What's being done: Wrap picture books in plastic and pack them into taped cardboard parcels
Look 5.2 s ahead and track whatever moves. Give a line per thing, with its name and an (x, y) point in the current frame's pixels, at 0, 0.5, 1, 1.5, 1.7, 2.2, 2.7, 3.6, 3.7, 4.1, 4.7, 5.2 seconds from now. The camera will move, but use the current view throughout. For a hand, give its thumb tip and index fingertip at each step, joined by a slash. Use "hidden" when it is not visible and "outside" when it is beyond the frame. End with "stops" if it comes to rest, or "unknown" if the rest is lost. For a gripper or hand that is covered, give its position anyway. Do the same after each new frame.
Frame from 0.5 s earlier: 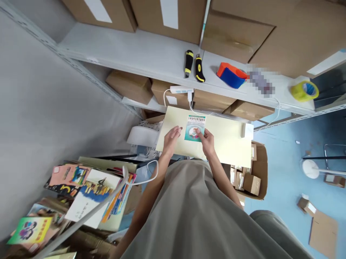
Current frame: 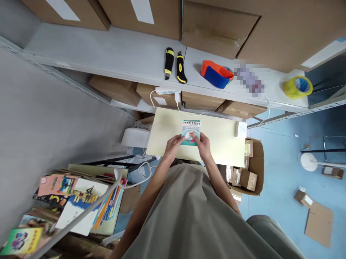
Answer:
small teal picture book: (190, 132) (185, 133) (182, 136) (182, 133) (183, 130) (186, 131) (189, 129) (188, 131) (190, 133) (186, 137) (182, 134) (192, 133)
left hand: (186, 137)/(185, 136) (183, 139)/(179, 136) (172, 138)/(167, 134) (179, 138)/(176, 135) (187, 143)/(184, 137) (181, 137)/(182, 137) (191, 140)/(187, 135) (186, 139)/(181, 135) (191, 143)/(188, 138) (179, 135)/(182, 139) (182, 137)/(181, 137) (182, 139)/(184, 138)
right hand: (192, 133)/(191, 134) (192, 136)/(191, 132) (183, 132)/(183, 134) (187, 132)/(190, 128) (180, 135)/(184, 130) (191, 131)/(188, 129) (185, 132)/(188, 128) (190, 134)/(192, 127) (187, 134)/(189, 131) (192, 134)/(187, 134) (186, 135)/(185, 130) (196, 131)/(192, 130)

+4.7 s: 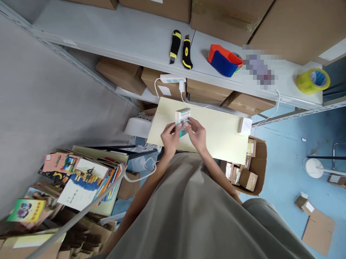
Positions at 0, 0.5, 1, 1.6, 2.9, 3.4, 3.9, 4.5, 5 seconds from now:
small teal picture book: (183, 122) (194, 122) (190, 118) (188, 123) (169, 117) (166, 106) stops
translucent plastic wrap sheet: hidden hidden hidden hidden (164, 132) (164, 125) (170, 130) (197, 130) (199, 137)
left hand: (182, 124)/(181, 125) (182, 125)/(185, 126) (188, 129)/(187, 124) (181, 127)/(178, 118) (165, 119)/(162, 115) (154, 114)/(155, 113) (150, 126)/(151, 127) (172, 127)/(170, 129) (196, 136)/(195, 135)
right hand: (186, 122)/(187, 118) (198, 118)/(194, 119) (187, 122)/(188, 121) (189, 127)/(193, 121) (170, 116)/(175, 113) (174, 111)/(178, 111) (188, 131)/(189, 134) (231, 136)/(232, 140) (238, 140)/(239, 144)

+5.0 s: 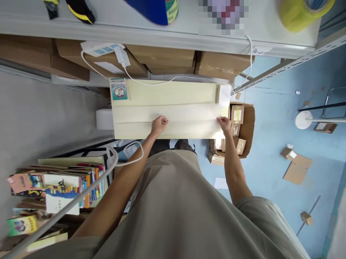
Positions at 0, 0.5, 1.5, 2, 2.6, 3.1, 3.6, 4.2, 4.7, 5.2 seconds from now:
small teal picture book: (119, 90) (119, 90) (119, 90) (118, 92) (131, 98) (201, 120) (204, 120) (202, 120) (199, 118) (201, 120)
translucent plastic wrap sheet: (173, 121) (167, 123) (163, 124) (167, 123) (167, 123) (167, 123) (167, 123) (167, 124) (162, 121) (163, 121)
left hand: (167, 121)/(167, 121) (156, 127)/(145, 117) (139, 119)/(141, 115) (119, 103)/(118, 99) (129, 102)/(134, 109) (196, 127)/(195, 127) (197, 125)/(197, 123) (196, 126)/(196, 123) (201, 119)/(201, 120) (198, 122)/(195, 118)
right hand: (216, 116)/(218, 120) (188, 123)/(188, 120) (153, 126)/(156, 123) (129, 110)/(129, 101) (139, 103)/(146, 99) (204, 123)/(202, 122) (212, 121)/(210, 120) (212, 121)/(212, 122) (203, 124)/(201, 125) (211, 120)/(214, 122)

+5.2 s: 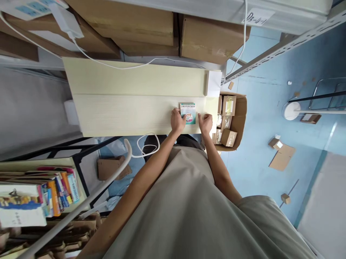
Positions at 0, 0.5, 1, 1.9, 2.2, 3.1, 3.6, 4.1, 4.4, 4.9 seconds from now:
small teal picture book: (188, 114) (187, 114) (184, 111) (179, 110) (172, 113) stops
translucent plastic wrap sheet: (143, 115) (144, 115) (141, 116) (134, 115) (131, 114) (130, 114) (122, 120) (122, 120) (122, 120) (128, 116)
black and yellow utility knife: outside outside outside outside outside outside outside outside (73, 33) (163, 119)
left hand: (185, 116)/(181, 111) (184, 116)/(180, 112) (187, 112)/(179, 110) (185, 111)/(181, 111) (171, 112)/(168, 110) (165, 117)/(166, 107) (141, 65)/(140, 57) (45, 54)/(39, 40) (114, 100)/(116, 96) (156, 103)/(156, 102)
right hand: (199, 114)/(203, 115) (202, 114)/(201, 117) (187, 117)/(184, 117) (182, 114)/(186, 116) (175, 118)/(178, 115) (177, 117)/(177, 114) (126, 30)/(132, 16) unknown

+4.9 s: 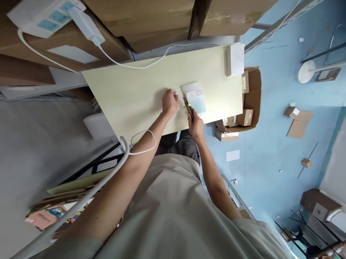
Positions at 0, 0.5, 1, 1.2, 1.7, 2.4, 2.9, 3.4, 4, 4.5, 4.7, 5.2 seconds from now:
small teal picture book: (196, 100) (196, 100) (196, 100) (196, 100) (196, 100) (195, 100) (195, 101) (198, 101) (204, 87) (182, 84) (161, 103) (117, 133)
translucent plastic wrap sheet: (154, 115) (153, 114) (151, 115) (151, 114) (146, 123) stops
black and yellow utility knife: (189, 109) (184, 99) (189, 113) (195, 130) (186, 90) hidden outside stops
left hand: (177, 96)/(177, 94) (175, 90)/(172, 89) (177, 87)/(173, 87) (176, 89)/(173, 88) (163, 83)/(166, 84) (85, 46)/(83, 35) (186, 109)/(185, 103) (195, 106)/(191, 99) (205, 91)/(197, 94) (195, 112)/(184, 94) (160, 121)/(151, 103) (109, 149)/(123, 130)
right hand: (189, 113)/(190, 108) (184, 102)/(185, 98) (190, 119)/(192, 113) (195, 136)/(196, 130) (192, 104)/(187, 87) unknown

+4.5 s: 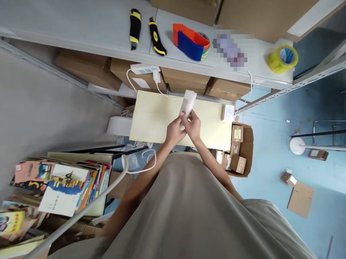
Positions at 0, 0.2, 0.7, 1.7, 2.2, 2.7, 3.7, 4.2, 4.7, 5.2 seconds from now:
small teal picture book: (187, 108) (172, 112) (141, 117) (143, 108) (144, 111) (144, 103) stops
left hand: (189, 126)/(187, 114) (167, 119)/(167, 111) (135, 122)/(145, 120) (132, 108)/(138, 108) (137, 109)/(140, 116) unknown
right hand: (180, 111)/(183, 114) (173, 111)/(175, 117) (143, 119)/(148, 121) (137, 108)/(145, 110) (143, 113)/(151, 114) (148, 108)/(148, 108) (142, 142)/(148, 140) (99, 200)/(109, 191) (42, 255)/(56, 243) outside

